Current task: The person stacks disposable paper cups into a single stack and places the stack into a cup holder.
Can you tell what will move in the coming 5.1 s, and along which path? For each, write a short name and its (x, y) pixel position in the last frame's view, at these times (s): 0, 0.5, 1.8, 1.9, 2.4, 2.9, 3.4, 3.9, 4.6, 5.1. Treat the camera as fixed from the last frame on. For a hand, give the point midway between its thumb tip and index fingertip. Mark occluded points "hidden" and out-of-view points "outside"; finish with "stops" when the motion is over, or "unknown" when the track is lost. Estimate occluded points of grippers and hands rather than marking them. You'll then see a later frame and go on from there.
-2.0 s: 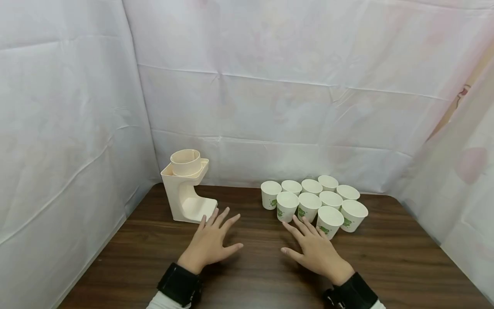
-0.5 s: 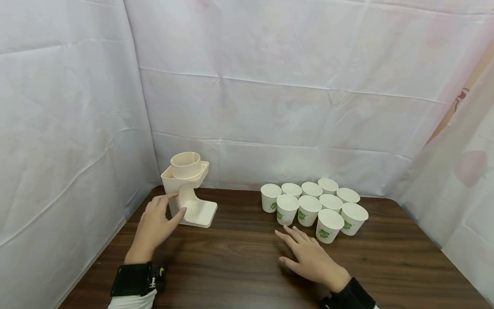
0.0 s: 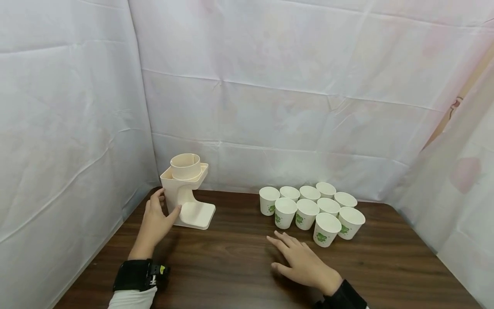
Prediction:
cream plastic cup holder: (184, 190) (184, 190) (189, 191) (188, 191) (193, 194) (197, 195) (204, 197) (209, 200) stops
left hand: (167, 199) (166, 193) (173, 190) (173, 190) (179, 194) (183, 197) (190, 199) (195, 201) (196, 204) (193, 209)
right hand: (269, 252) (264, 252) (256, 250) (257, 250) (267, 248) (275, 247) (285, 250) (293, 252) (296, 253) (297, 250)

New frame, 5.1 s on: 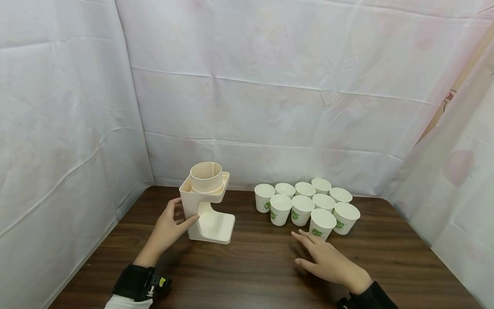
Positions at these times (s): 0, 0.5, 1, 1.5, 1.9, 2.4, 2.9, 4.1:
left hand: (188, 208) (185, 217) (202, 225) (224, 235) (232, 238) (240, 239) (250, 242) (255, 242)
right hand: (293, 247) (293, 244) (298, 239) (305, 233) (311, 227) (314, 219) (313, 216) (313, 220)

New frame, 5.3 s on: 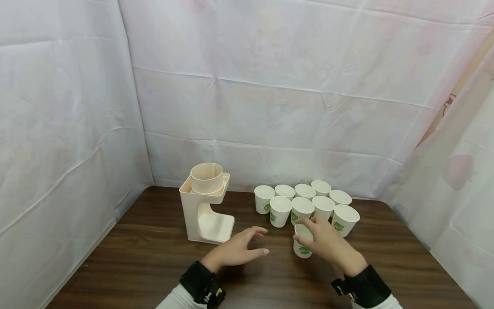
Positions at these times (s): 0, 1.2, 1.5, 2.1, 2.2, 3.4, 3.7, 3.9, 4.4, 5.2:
white paper cup with green logo: (304, 241) (283, 247) (281, 249) (278, 252) stops
left hand: (267, 242) (277, 248) (278, 250) (282, 250) stops
right hand: (295, 232) (272, 241) (270, 243) (266, 246) (266, 246) (284, 241) (293, 239) (303, 235) (321, 228) (339, 216)

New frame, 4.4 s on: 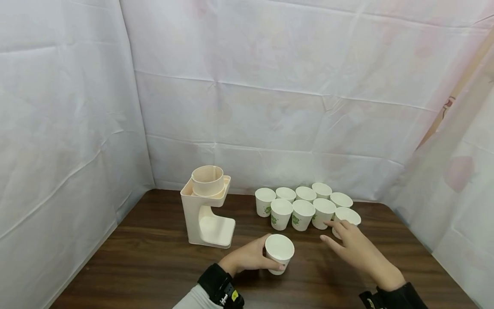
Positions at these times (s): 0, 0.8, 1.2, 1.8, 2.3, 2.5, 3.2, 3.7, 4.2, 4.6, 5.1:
white paper cup with green logo: (346, 221) (346, 221) (343, 224) (343, 223) (343, 224) (343, 225) (345, 233) (340, 237) (332, 239) (323, 237) (316, 233)
right hand: (322, 231) (341, 218) (339, 215) (337, 215) (337, 214) (337, 215) (338, 223) (332, 229) (323, 234) (313, 229) (306, 226)

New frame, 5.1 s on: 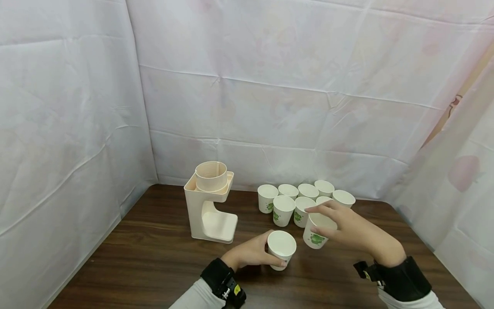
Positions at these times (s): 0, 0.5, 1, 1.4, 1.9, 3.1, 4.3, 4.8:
white paper cup with green logo: (319, 230) (311, 227) (294, 231) (288, 238) (283, 245) stops
right hand: (309, 223) (302, 221) (286, 226) (279, 235) (272, 245) (274, 243) (284, 223) (281, 212)

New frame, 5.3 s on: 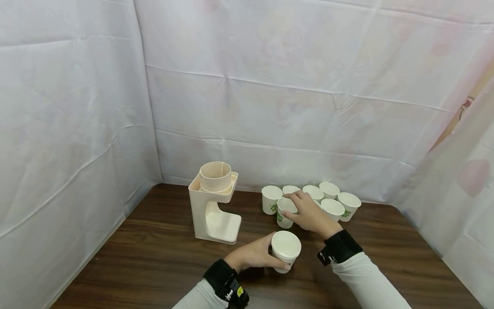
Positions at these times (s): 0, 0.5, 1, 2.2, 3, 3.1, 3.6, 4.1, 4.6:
white paper cup with green logo: (286, 212) (286, 212) (285, 212) (285, 217) (285, 218) (285, 219) (289, 215) (296, 213) (302, 214)
right hand: (283, 206) (280, 204) (279, 205) (277, 211) (276, 212) (276, 211) (281, 207) (290, 204) (294, 204)

